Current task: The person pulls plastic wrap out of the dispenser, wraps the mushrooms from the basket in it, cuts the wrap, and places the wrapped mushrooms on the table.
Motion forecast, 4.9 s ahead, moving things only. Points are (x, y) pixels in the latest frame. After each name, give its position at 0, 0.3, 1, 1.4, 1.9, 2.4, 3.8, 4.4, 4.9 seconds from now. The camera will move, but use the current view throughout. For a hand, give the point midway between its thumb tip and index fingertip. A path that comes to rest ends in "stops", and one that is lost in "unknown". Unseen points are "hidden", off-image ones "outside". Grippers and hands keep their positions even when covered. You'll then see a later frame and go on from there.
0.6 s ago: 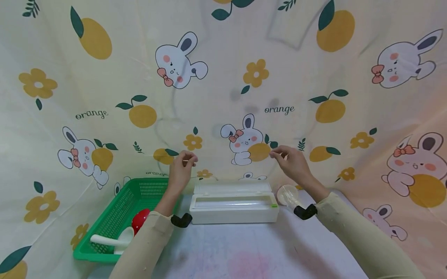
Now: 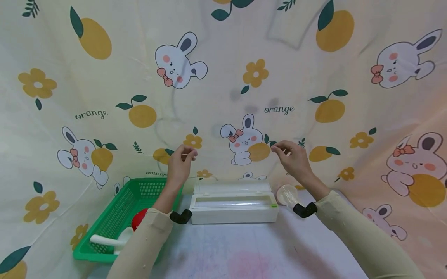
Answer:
clear plastic wrap sheet: (234, 173) (234, 172) (233, 184) (233, 201) (236, 222) (234, 242) (234, 250) stops
left hand: (200, 151) (199, 149) (192, 167) (190, 191) (198, 229) (199, 271) (193, 254) (162, 212) (151, 212)
right hand: (276, 149) (278, 148) (281, 172) (284, 202) (288, 238) (285, 270) (281, 278) (282, 276) (281, 274)

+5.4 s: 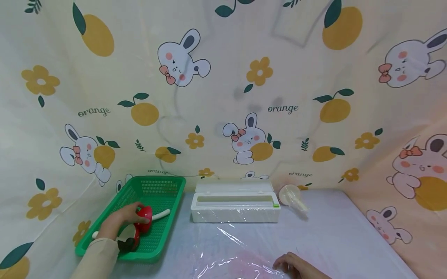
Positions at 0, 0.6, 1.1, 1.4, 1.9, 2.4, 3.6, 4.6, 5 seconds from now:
red-capped toy mushroom: (148, 218) (153, 204) (157, 194) (172, 198) (204, 216) (221, 233) (234, 243) stops
clear plastic wrap sheet: (235, 251) (235, 252) (236, 252) (236, 253) (236, 254) (238, 256) (240, 260) (240, 260) (240, 248)
left hand: (151, 214) (156, 200) (161, 192) (175, 196) (208, 216) (225, 231) (231, 240) (204, 271) (205, 254)
right hand: (282, 273) (282, 270) (282, 270) (281, 271) (281, 273) (281, 275) (283, 276) (283, 273) (284, 264)

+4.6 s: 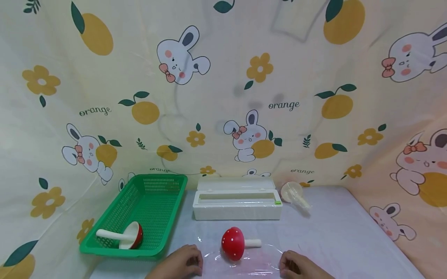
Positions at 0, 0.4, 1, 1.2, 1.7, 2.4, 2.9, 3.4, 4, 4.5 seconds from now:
red-capped toy mushroom: (237, 243) (237, 243) (235, 233) (234, 233) (234, 230) (234, 225) (236, 226) (237, 220) (237, 209) (236, 202)
clear plastic wrap sheet: (242, 257) (242, 245) (242, 233) (242, 230) (242, 228) (241, 224) (242, 224) (243, 218) (244, 210) (243, 204)
left hand: (206, 268) (207, 251) (211, 227) (212, 223) (219, 219) (227, 225) (229, 224) (229, 220) (233, 209) (233, 200)
right hand: (285, 270) (286, 262) (281, 239) (279, 233) (269, 226) (257, 235) (256, 236) (262, 226) (263, 210) (260, 207)

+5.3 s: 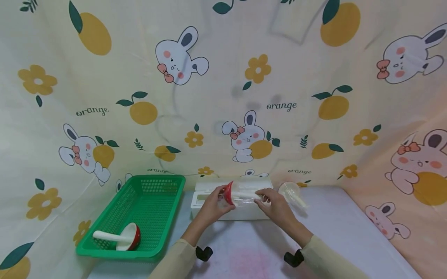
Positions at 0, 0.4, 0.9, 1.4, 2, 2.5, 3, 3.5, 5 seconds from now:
red-capped toy mushroom: (236, 195) (234, 186) (234, 179) (233, 174) (233, 170) (232, 165) (232, 161) (233, 158) (232, 189)
clear plastic wrap sheet: (242, 197) (241, 191) (241, 185) (241, 183) (240, 179) (240, 176) (240, 173) (240, 173) (239, 192)
left hand: (235, 196) (234, 188) (233, 181) (233, 176) (232, 171) (232, 167) (232, 164) (232, 162) (228, 185)
right hand: (259, 198) (258, 188) (257, 181) (257, 175) (257, 171) (258, 167) (259, 163) (260, 161) (254, 186)

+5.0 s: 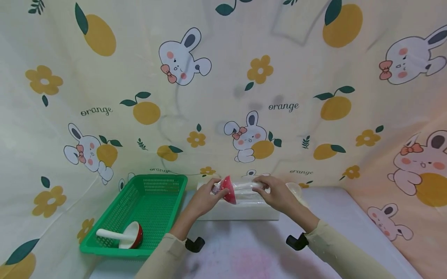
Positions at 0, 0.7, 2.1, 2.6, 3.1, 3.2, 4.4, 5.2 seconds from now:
red-capped toy mushroom: (234, 189) (234, 202) (239, 223) (239, 224) (239, 225) (238, 225) (257, 231) (257, 231)
clear plastic wrap sheet: (241, 191) (241, 202) (243, 220) (244, 221) (245, 221) (245, 222) (258, 225) (258, 225)
left hand: (230, 185) (231, 200) (240, 222) (239, 220) (240, 219) (241, 218) (274, 203) (280, 201)
right hand: (256, 186) (257, 199) (262, 227) (275, 218) (281, 207) (281, 206) stops

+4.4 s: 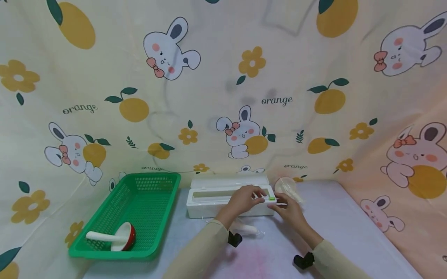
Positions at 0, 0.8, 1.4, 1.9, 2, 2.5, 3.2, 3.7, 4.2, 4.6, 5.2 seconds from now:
green slide cutter: (272, 198) (273, 198) (272, 199) (272, 199) (272, 199) (271, 198) (266, 199) (263, 199) stops
right hand: (275, 199) (275, 199) (275, 199) (275, 199) (275, 200) (275, 199) (275, 199) (268, 198) (262, 196) (263, 197) (266, 196)

